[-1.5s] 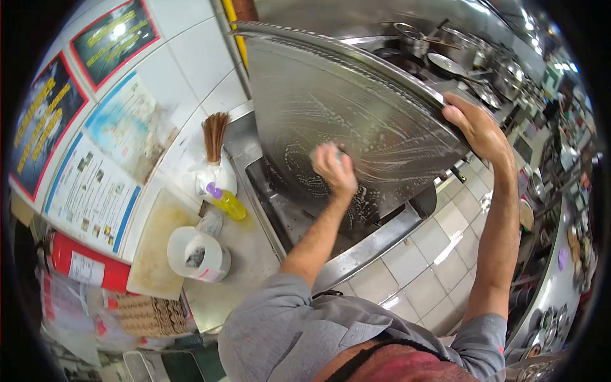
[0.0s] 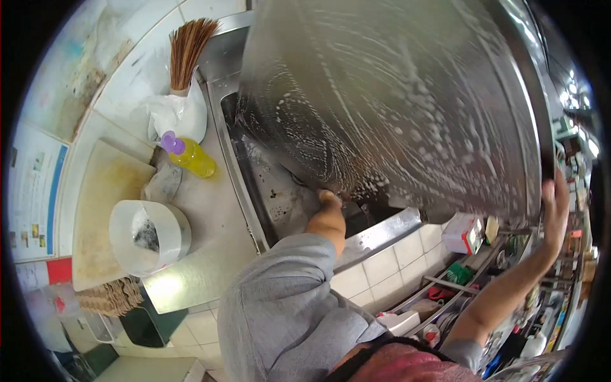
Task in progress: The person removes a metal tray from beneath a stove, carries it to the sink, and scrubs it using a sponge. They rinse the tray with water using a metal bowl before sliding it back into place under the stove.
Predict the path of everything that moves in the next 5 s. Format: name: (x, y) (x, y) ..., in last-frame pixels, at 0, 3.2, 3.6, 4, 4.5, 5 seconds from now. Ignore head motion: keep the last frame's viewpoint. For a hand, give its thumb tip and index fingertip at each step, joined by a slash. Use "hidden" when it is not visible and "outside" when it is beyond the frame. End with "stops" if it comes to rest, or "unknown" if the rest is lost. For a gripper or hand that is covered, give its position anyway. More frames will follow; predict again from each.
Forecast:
large stainless steel tray: (391, 105) hidden (370, 88) (348, 97) (328, 83) (349, 97)
soapy sponge: (331, 196) hidden (342, 192) (488, 118) (434, 89) outside

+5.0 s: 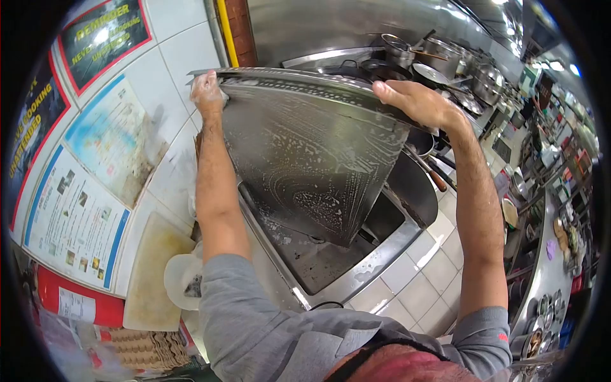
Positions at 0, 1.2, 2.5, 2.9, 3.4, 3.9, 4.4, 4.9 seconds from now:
large stainless steel tray: (310, 153) (300, 200) (236, 240) (230, 245) (239, 241) stops
soapy sponge: (212, 93) (187, 282) hidden hidden hidden hidden hidden hidden
small metal bowl: hidden hidden (331, 201) (320, 194) (316, 204) (217, 127) (178, 84) (165, 127)
left hand: (216, 73)/(216, 75) (182, 261)/(167, 259) (220, 306)/(210, 304) (226, 309)/(217, 307) (287, 315)/(275, 314) (306, 257)/(290, 249) (254, 243)/(242, 227) (240, 270)/(230, 249)
right hand: (374, 87)/(384, 95) (312, 172)/(282, 143) (326, 211)/(323, 219) (338, 187)/(331, 173) (330, 201)/(330, 193) (234, 126)/(231, 109) (183, 85)/(193, 60) (175, 123)/(177, 89)

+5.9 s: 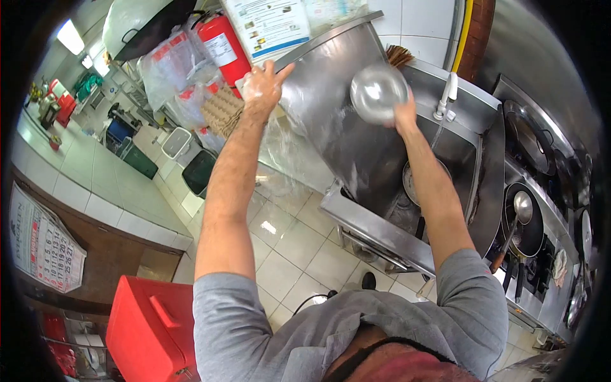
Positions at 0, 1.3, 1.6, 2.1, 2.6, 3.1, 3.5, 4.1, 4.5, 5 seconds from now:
large stainless steel tray: (344, 119) (344, 119) (344, 119) (344, 119) (344, 119) (344, 119) (344, 119) (344, 119) (355, 106) (353, 112)
small metal bowl: (379, 94) (435, 105) (431, 164) (388, 48) (351, 34) (315, 40) (385, 121) (429, 198) (432, 179) (430, 179)
left hand: (272, 81)/(294, 63) (273, 80)/(298, 60) (276, 79)/(297, 60) (277, 80)/(296, 61) (320, 94)/(330, 88) (291, 89)/(299, 76) (352, 177)/(352, 163) (329, 164)/(325, 151) (280, 102)/(287, 94) (255, 89)/(253, 77)
right hand: (390, 98)/(404, 87) (449, 119)/(451, 109) (447, 158)/(443, 154) (408, 48)/(407, 51) (372, 17)/(374, 23) (328, 19)/(332, 23) (400, 122)/(397, 126) (435, 210)/(435, 213) (438, 198)/(445, 191) (418, 186)/(427, 189)

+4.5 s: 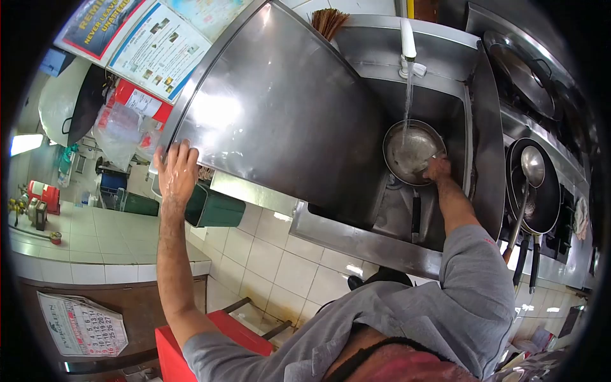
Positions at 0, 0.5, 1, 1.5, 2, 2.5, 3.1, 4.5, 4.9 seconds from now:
large stainless steel tray: (284, 115) (295, 113) (283, 115) (267, 124) (304, 159) (379, 130) (392, 96) (403, 97) (410, 103)
small metal bowl: (416, 153) (415, 149) (411, 104) (409, 146) (444, 305) outside outside (239, 11) (289, 16)
left hand: (192, 163)/(193, 152) (166, 158)/(159, 147) (169, 159)/(162, 143) (160, 130)/(179, 100) (217, 162)/(216, 110) (508, 127)/(501, 61) (533, 195)/(585, 169) outside outside
right hand: (429, 174)/(436, 163) (404, 162)/(415, 161) (404, 125)/(418, 124) (402, 177)/(419, 179) (421, 329)/(433, 336) outside unknown

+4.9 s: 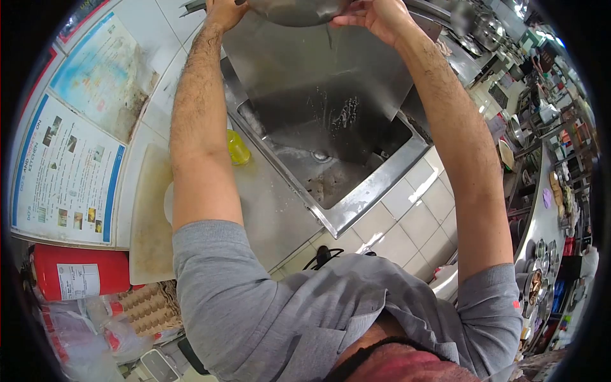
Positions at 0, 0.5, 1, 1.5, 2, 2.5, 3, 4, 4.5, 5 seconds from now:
large stainless steel tray: (320, 72) (327, 70) (352, 65) (337, 79) (312, 98) (300, 121) (321, 79) hidden hidden (333, 95)
small metal bowl: (298, 8) (385, 42) (393, 119) (420, 131) (351, 111) (327, 115) (358, 62) hidden hidden (336, 202)
left hand: (254, 1)/outside outside outside outside (260, 2)/(252, 6) (228, 12)/(225, 16) outside unknown
right hand: outside (428, 47)/(407, 52) (414, 111)/(403, 124) (426, 132)/(426, 121) (365, 124)/(362, 114) (332, 129)/(331, 121) (368, 81)/(371, 72) unknown

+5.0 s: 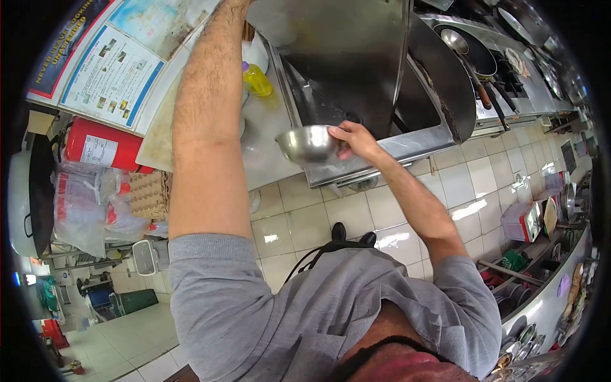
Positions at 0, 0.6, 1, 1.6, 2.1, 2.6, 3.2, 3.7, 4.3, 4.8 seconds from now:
large stainless steel tray: (339, 48) (337, 42) (343, 23) (334, 16) (342, 8) (349, 7) (353, 30) (482, 19) hidden hidden
small metal bowl: (308, 145) (414, 142) (414, 89) hidden hidden hidden hidden hidden hidden hidden
left hand: outside outside outside outside (439, 6)/outside outside (246, 10)/(252, 11) unknown
right hand: (330, 128)/(335, 137) (430, 159)/(439, 148) (417, 102)/(419, 91) (404, 47)/(390, 46) (397, 54)/(404, 50) (397, 53)/(411, 56) (402, 103)/(414, 95) (465, 113)/(471, 106) (546, 191)/(549, 180) (553, 200)/(554, 189)

